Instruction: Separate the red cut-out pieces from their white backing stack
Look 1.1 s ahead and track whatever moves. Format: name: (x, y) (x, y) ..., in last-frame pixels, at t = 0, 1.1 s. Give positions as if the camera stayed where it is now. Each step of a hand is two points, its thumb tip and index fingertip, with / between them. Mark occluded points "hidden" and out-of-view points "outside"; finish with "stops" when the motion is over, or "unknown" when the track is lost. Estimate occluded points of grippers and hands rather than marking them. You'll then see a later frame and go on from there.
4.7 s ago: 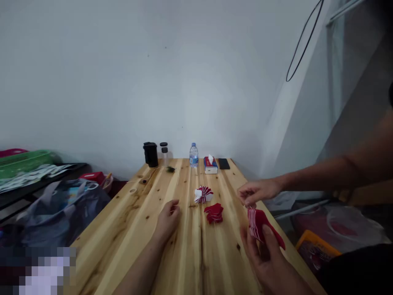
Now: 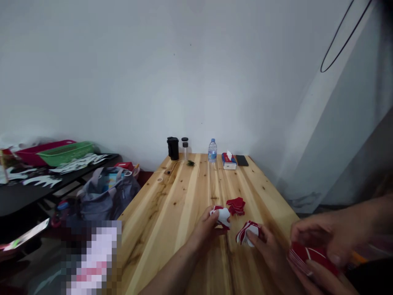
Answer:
thick stack of red and white cut-outs: (248, 234) (240, 240)
thin white-topped stack of cut-outs: (220, 217) (228, 221)
left hand: (220, 211)/(223, 211) (230, 227)/(229, 210)

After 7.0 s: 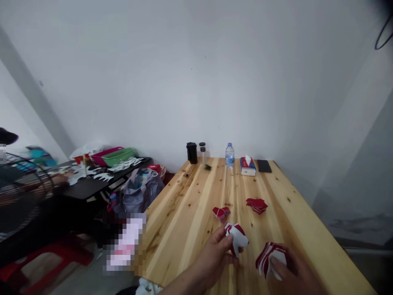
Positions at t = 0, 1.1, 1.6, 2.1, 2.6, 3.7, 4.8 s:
thick stack of red and white cut-outs: (271, 260) (245, 248) (243, 249) (243, 251) (244, 251) (227, 258) (219, 272)
thin white-topped stack of cut-outs: (236, 237) (228, 243) (222, 239) (222, 237) (207, 233) stops
left hand: (233, 235)/(239, 234) (224, 235)/(229, 236) (219, 233)/(223, 233) (221, 236)/(223, 233) (206, 230)/(208, 230) (218, 236)/(233, 248) (222, 261)/(227, 251)
right hand: (271, 256)/(268, 252) (243, 248)/(244, 236) (241, 252)/(245, 233) (243, 255)/(239, 242) (244, 255)/(240, 237) (230, 276)/(220, 255) (234, 260)/(222, 249)

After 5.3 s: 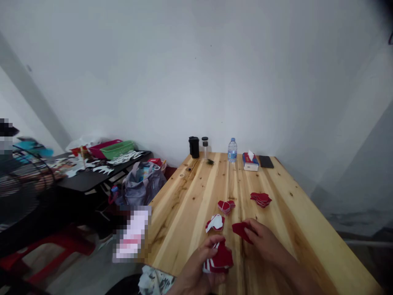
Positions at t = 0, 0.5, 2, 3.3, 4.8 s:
thick stack of red and white cut-outs: (218, 256) (213, 251) (230, 257) (227, 252) (222, 246)
red cut-out piece: (242, 230) (242, 239) (241, 238) (241, 238) (240, 235)
left hand: (218, 248)/(222, 239) (212, 242)/(216, 233) (229, 249)/(231, 233) (227, 246)/(228, 231) (222, 239)/(224, 226)
right hand: (244, 229)/(242, 230) (245, 229)/(247, 240) (254, 259)/(247, 249) (290, 238)/(284, 233) (254, 245)/(243, 242)

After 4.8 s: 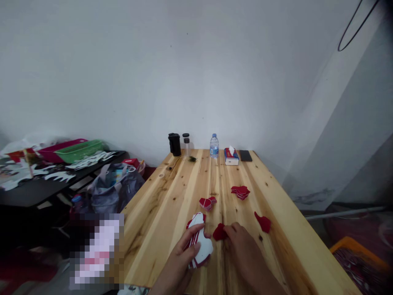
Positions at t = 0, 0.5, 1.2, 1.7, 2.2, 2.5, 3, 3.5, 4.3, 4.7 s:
thick stack of red and white cut-outs: (200, 248) (204, 249) (210, 256) (214, 259) (214, 256) (200, 245) (199, 250) (201, 260) (199, 262) (196, 257)
red cut-out piece: hidden hidden hidden hidden hidden hidden hidden (208, 256) (220, 238) (218, 227)
left hand: (201, 241)/(203, 226) (203, 242)/(205, 227) (210, 250)/(213, 232) (216, 254)/(214, 230) (213, 251)/(210, 229) (199, 240)/(198, 221) (200, 246)/(199, 226) (203, 255)/(203, 232) (200, 249)/(203, 231) (196, 248)/(199, 231)
right hand: (234, 240)/(223, 238) (233, 241)/(224, 237) (228, 263)/(216, 251) (230, 256)/(224, 252) (227, 255)/(221, 258) (232, 234)/(221, 227) (222, 246)/(216, 238) (224, 258)/(217, 246) (233, 242)/(229, 234) (223, 223)/(218, 224)

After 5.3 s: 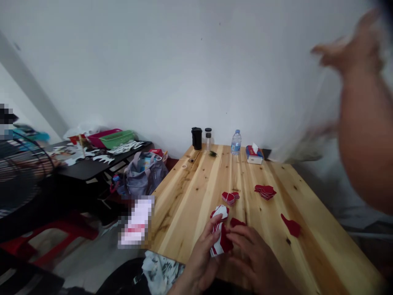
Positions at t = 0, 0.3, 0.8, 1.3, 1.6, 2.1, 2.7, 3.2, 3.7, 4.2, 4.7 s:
thick stack of red and white cut-outs: (220, 239) (223, 243) (232, 244) (232, 241) (224, 236) (223, 238) (223, 239) (227, 245) (220, 240) (218, 239) (217, 238)
red cut-out piece: hidden hidden hidden (246, 246) (293, 223) stops
red cut-out piece: hidden hidden hidden hidden hidden hidden hidden (237, 253) (255, 232) (245, 224) (239, 227)
left hand: (219, 230)/(221, 217) (226, 234)/(225, 218) (236, 237)/(233, 220) (235, 237)/(231, 221) (227, 229)/(224, 216) (226, 228)/(223, 214) (222, 229)/(222, 214) (232, 242)/(230, 226) (220, 231)/(220, 219) (218, 229)/(218, 217) (217, 228)/(217, 216)
right hand: (234, 255)/(228, 237) (238, 256)/(231, 241) (248, 257)/(242, 242) (258, 240)/(253, 237) (300, 216)/(298, 218) (291, 220)/(289, 219) (238, 249)/(233, 236) (246, 261)/(237, 248) (261, 230)/(258, 227) (250, 221)/(247, 220) (248, 224)/(235, 219)

